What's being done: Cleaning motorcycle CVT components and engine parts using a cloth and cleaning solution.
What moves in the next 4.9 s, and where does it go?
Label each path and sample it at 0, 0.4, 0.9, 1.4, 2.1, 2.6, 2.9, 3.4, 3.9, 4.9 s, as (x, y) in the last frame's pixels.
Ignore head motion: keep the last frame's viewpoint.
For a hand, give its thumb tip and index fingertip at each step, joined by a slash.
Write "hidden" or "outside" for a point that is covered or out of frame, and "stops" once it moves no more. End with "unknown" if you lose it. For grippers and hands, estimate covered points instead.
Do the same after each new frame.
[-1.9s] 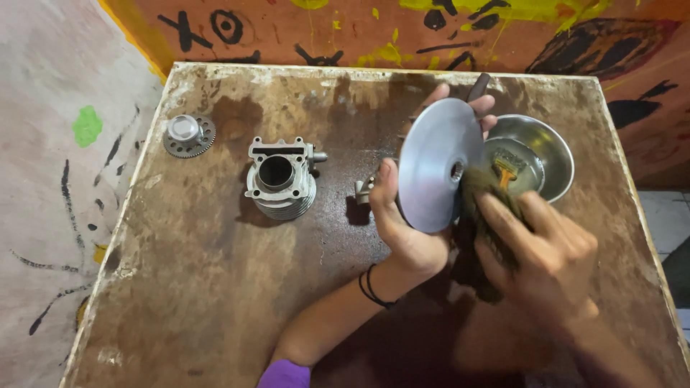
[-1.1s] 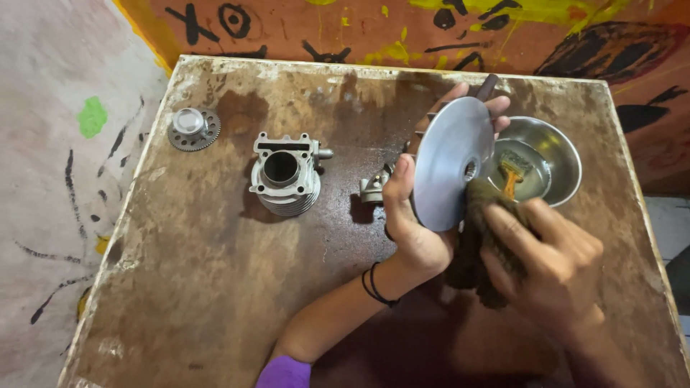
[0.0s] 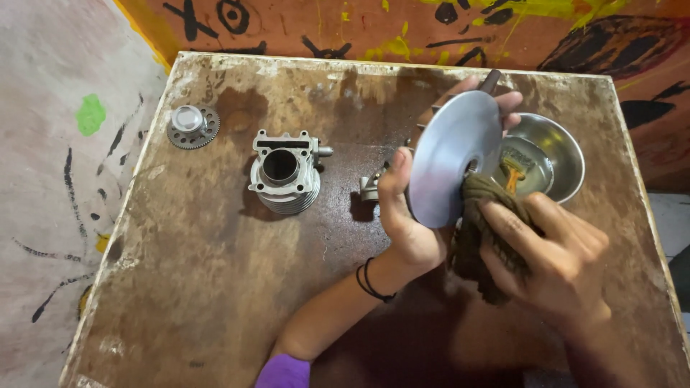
finned metal CVT pulley face: (454, 158) (452, 156) (457, 155) (460, 158) (449, 149) (451, 149) (505, 149) (472, 158) (467, 155) (442, 147)
olive green knitted cloth: (487, 228) (492, 226) (496, 220) (518, 205) (503, 223) (464, 240) (481, 224) (513, 201) (504, 208) (481, 236)
left hand: (398, 153)/(470, 98) (390, 150)/(468, 98) (398, 145)/(478, 95) (399, 148)/(484, 97) (375, 124)/(463, 81) (382, 128)/(466, 91) (459, 139)/(521, 119) (417, 127)/(503, 110) (419, 167)/(477, 113) (414, 146)/(439, 64)
right hand: (492, 237)/(492, 200) (489, 233)/(489, 198) (494, 231)/(492, 191) (510, 212)/(516, 173) (500, 224)/(502, 188) (463, 261)/(456, 228) (476, 237)/(478, 197) (510, 218)/(521, 168) (512, 198)/(537, 141) (447, 224)/(472, 217)

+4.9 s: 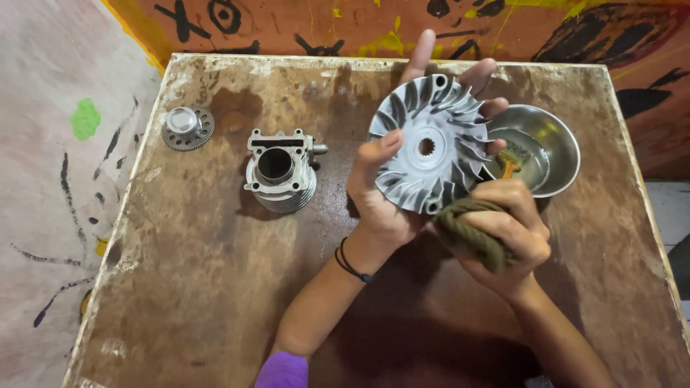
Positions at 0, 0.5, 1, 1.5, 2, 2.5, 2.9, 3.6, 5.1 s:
finned metal CVT pulley face: (429, 144) (420, 148) (420, 153) (440, 151) (428, 151) (405, 149) (448, 166) (438, 161) (420, 147)
olive green knitted cloth: (473, 232) (447, 241) (445, 248) (455, 228) (444, 240) (430, 258) (451, 241) (451, 232) (441, 233)
left hand: (399, 144)/(424, 60) (389, 174)/(392, 172) (397, 192)/(436, 98) (431, 186)/(477, 101) (376, 158)/(403, 143) (337, 160)/(375, 120) (408, 196)/(474, 117) (396, 170)/(444, 154) (375, 141)/(421, 75)
right hand: (439, 221)/(464, 213) (425, 234)/(441, 224) (429, 252)/(445, 216) (429, 235)/(426, 216) (427, 242)/(433, 227) (421, 251)/(437, 223) (435, 242)/(451, 215) (429, 223)/(446, 193) (422, 225)/(431, 210)

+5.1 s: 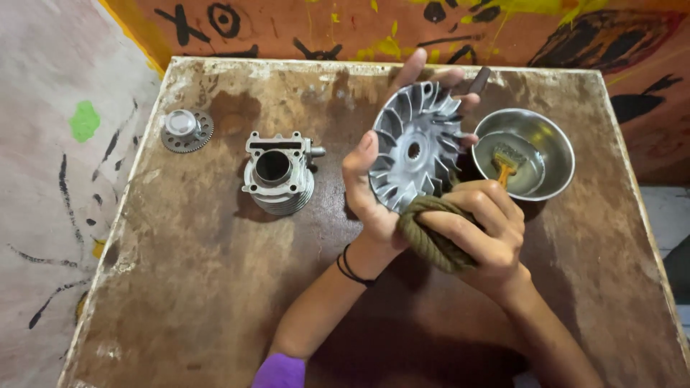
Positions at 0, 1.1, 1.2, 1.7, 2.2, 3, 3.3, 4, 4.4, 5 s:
finned metal CVT pulley face: (416, 147) (469, 191) (476, 193) (450, 190) (460, 205) (440, 174) (432, 165) (449, 62) (432, 77) (440, 105)
olive green knitted cloth: (437, 232) (497, 228) (500, 233) (489, 238) (489, 258) (478, 226) (456, 213) (480, 134) (533, 82) (498, 135)
left hand: (371, 139)/(417, 76) (409, 193)/(486, 105) (411, 201)/(496, 103) (383, 196)/(472, 98) (397, 207)/(495, 108) (386, 163)/(467, 110) (418, 165)/(461, 76) (394, 33)/outside (356, 48)/(398, 10) (413, 49)/(409, 82)
right hand: (419, 224)/(427, 209) (463, 241)/(501, 196) (463, 249)/(499, 201) (454, 238)/(500, 201) (450, 265)/(467, 231) (456, 245)/(472, 186) (441, 232)/(441, 180) (461, 162)/(455, 108) (565, 94)/(539, 66) (500, 87)/(495, 111)

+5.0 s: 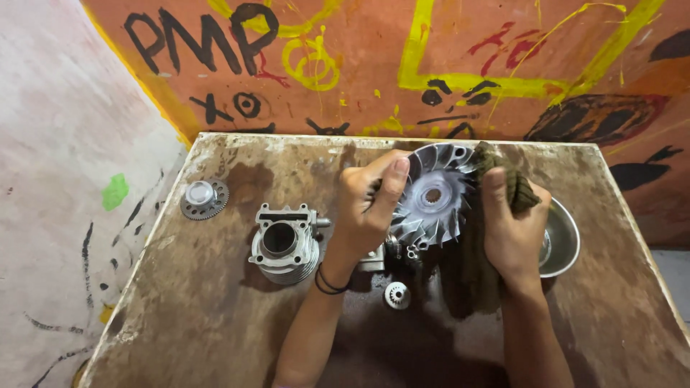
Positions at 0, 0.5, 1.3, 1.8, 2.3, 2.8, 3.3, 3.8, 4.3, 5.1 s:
finned metal CVT pulley face: (431, 196) (430, 216) (431, 237) (458, 202) (446, 195) (431, 197) (410, 175) (427, 182) stops
olive green knitted cloth: (491, 221) (503, 230) (475, 228) (502, 230) (471, 235) (478, 253) (524, 215) (457, 232) (459, 235) (469, 275)
left hand: (401, 158)/(401, 179) (417, 179)/(416, 180) (435, 207)/(422, 205) (470, 216)/(462, 173) (440, 186)/(438, 173) (427, 187)/(424, 175) (399, 158)/(391, 163) (415, 170)/(406, 167) (417, 171)/(408, 161) (411, 167)/(411, 153)
right hand: (487, 179)/(486, 198) (466, 211)/(463, 176) (476, 229)/(474, 171) (541, 165)/(515, 170) (476, 231)/(490, 169) (510, 211)/(497, 194) (573, 190)/(565, 168) (475, 195)/(479, 168) (473, 207)/(478, 184) (496, 208)/(478, 184)

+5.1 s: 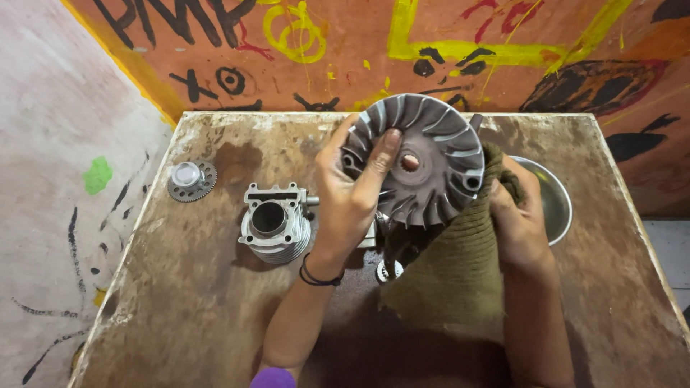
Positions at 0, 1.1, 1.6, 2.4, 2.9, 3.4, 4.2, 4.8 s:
finned metal CVT pulley face: (413, 161) (423, 155) (410, 160) (374, 133) (421, 151) (400, 148) (407, 173) (443, 122)
olive green knitted cloth: (458, 250) (439, 220) (435, 237) (424, 194) (442, 213) (446, 192) (445, 225) (458, 191)
left hand: (395, 139)/(397, 124) (408, 144)/(397, 135) (399, 146)/(393, 135) (360, 118)/(354, 116) (409, 146)/(394, 130) (388, 130)/(381, 127) (405, 155)/(396, 140) (443, 158)/(429, 116)
right hand: (486, 181)/(468, 157) (447, 176)/(451, 141) (448, 191)/(439, 179) (473, 186)/(441, 139) (482, 164)/(463, 128) (485, 165)/(486, 121) (452, 181)/(444, 156) (520, 133)/(513, 112)

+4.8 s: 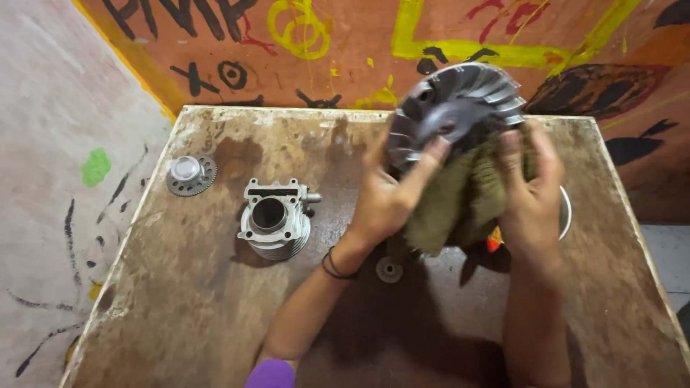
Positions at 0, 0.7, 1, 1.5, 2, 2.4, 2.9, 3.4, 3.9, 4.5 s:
finned metal CVT pulley face: (453, 122) (417, 163) (419, 167) (415, 162) (414, 157) (422, 161) (422, 154) (359, 102) (359, 96) (385, 104)
olive green knitted cloth: (466, 192) (472, 172) (469, 179) (484, 171) (497, 176) (464, 202) (483, 161) (570, 217) (628, 353) (537, 372)
left hand: (452, 158)/(439, 115) (423, 158)/(419, 127) (413, 149)/(419, 135) (394, 129)/(397, 125) (381, 123)/(389, 115) (392, 135)/(395, 127) (405, 140)/(400, 99) (343, 108)/(340, 91) (339, 105)/(333, 90) (363, 110)/(343, 88)
right hand: (532, 135)/(524, 113) (441, 214)/(474, 121) (460, 169)/(469, 139) (520, 158)/(488, 140) (507, 165)/(520, 155) (433, 205)/(442, 156) (453, 182)/(463, 139) (552, 164)/(560, 129) (673, 377)/(620, 293) (450, 256)/(456, 229)

